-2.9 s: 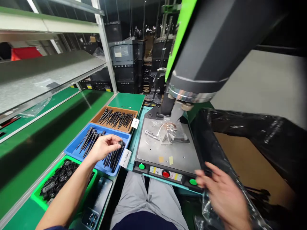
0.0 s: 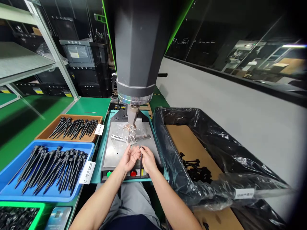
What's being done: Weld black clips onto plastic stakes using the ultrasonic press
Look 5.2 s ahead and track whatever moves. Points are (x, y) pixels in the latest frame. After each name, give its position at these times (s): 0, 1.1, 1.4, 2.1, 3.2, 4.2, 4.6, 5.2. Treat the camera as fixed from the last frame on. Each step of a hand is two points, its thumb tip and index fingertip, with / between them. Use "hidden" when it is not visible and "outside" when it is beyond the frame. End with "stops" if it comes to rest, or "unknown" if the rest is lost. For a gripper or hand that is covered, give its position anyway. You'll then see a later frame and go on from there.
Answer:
black plastic stake: (141, 160) (130, 140) (137, 133) (132, 128) (132, 130) (132, 130) (132, 130) hidden
small black clip: (141, 148) (130, 137) (135, 131) hidden hidden hidden hidden hidden
clear plastic film: (129, 134) (123, 134) (125, 134) (123, 132) (127, 133) stops
left hand: (130, 145)/(135, 146) (123, 141)/(121, 142) (123, 136)/(120, 138) (123, 133)/(121, 132) (124, 134)/(123, 134) (110, 155)/(109, 153) (111, 172)/(104, 163) (109, 174)/(104, 164)
right hand: (141, 148)/(141, 147) (128, 140)/(130, 136) (133, 132)/(134, 129) (131, 127)/(131, 124) (143, 129)/(139, 130) (151, 148)/(149, 148) (156, 169)/(160, 160) (158, 172)/(161, 161)

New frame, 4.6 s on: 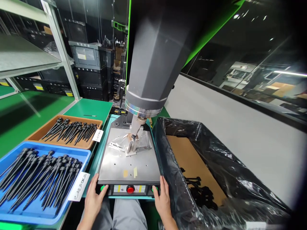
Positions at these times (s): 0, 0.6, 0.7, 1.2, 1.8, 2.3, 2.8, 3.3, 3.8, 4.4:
black plastic stake: (133, 139) hidden hidden hidden hidden hidden (135, 140) (136, 137) (142, 154) (136, 165)
small black clip: hidden hidden hidden hidden hidden hidden hidden hidden (141, 152) (136, 166)
clear plastic film: (128, 142) (128, 142) (128, 142) (128, 142) (128, 142) (120, 145) (114, 146) (118, 144) (120, 152) (128, 148)
left hand: (106, 185)/(99, 174) (103, 188)/(99, 175) (102, 187)/(99, 176) (120, 167)/(120, 164) (112, 145)/(112, 145) (105, 153)/(104, 147) (110, 151)/(104, 139) (113, 150)/(104, 136) (116, 160)/(112, 149) (118, 181)/(116, 174)
right hand: (155, 187)/(160, 176) (157, 190)/(161, 177) (157, 190)/(161, 177) (156, 189)/(161, 177) (155, 190)/(161, 178) (159, 181)/(160, 175) (132, 146)/(134, 139) (133, 137)/(133, 135) (140, 156)/(141, 150) (132, 170)/(134, 162)

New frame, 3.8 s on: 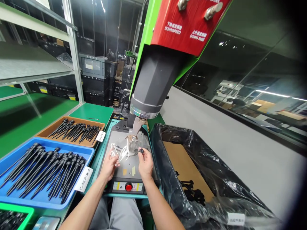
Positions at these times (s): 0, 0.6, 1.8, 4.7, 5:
black plastic stake: (141, 153) (136, 162) (92, 166) hidden hidden
small black clip: (141, 150) (137, 160) (94, 162) hidden hidden
clear plastic film: (123, 149) (130, 144) stops
left hand: (119, 156)/(114, 148) (120, 174)/(118, 169) (91, 177)/(91, 177) (73, 159)/(76, 156) (109, 165)/(109, 160)
right hand: (140, 154)/(141, 149) (133, 163)/(135, 157) (109, 175)/(113, 163) unknown

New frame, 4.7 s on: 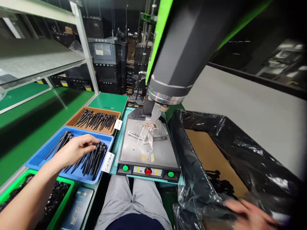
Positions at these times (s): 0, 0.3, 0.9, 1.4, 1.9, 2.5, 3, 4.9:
black plastic stake: hidden hidden (151, 163) (154, 165) (164, 165) (174, 157) (157, 154) (152, 127)
small black clip: hidden (129, 150) (149, 157) (150, 161) (162, 161) (174, 151) (156, 143) hidden
clear plastic film: (148, 132) (148, 132) (148, 132) (148, 132) (148, 132) (148, 132) (143, 133) (141, 133)
left hand: (96, 147)/(98, 144) (129, 154)/(129, 148) (148, 159)/(150, 154) (152, 164)/(153, 160) (158, 164)/(155, 160) (164, 154)/(153, 142) (155, 146)/(144, 134) (151, 134)/(143, 127)

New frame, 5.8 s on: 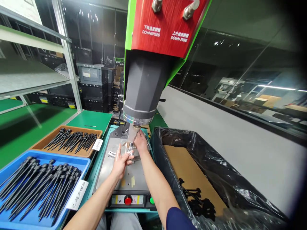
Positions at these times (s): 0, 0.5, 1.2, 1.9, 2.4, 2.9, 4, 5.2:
black plastic stake: hidden hidden (131, 147) (131, 147) (131, 147) hidden hidden (136, 157)
left hand: (130, 153)/(119, 145) (129, 154)/(118, 147) (128, 154)/(119, 147) (105, 190)/(101, 181) (101, 196)/(97, 184) (100, 195)/(96, 184) unknown

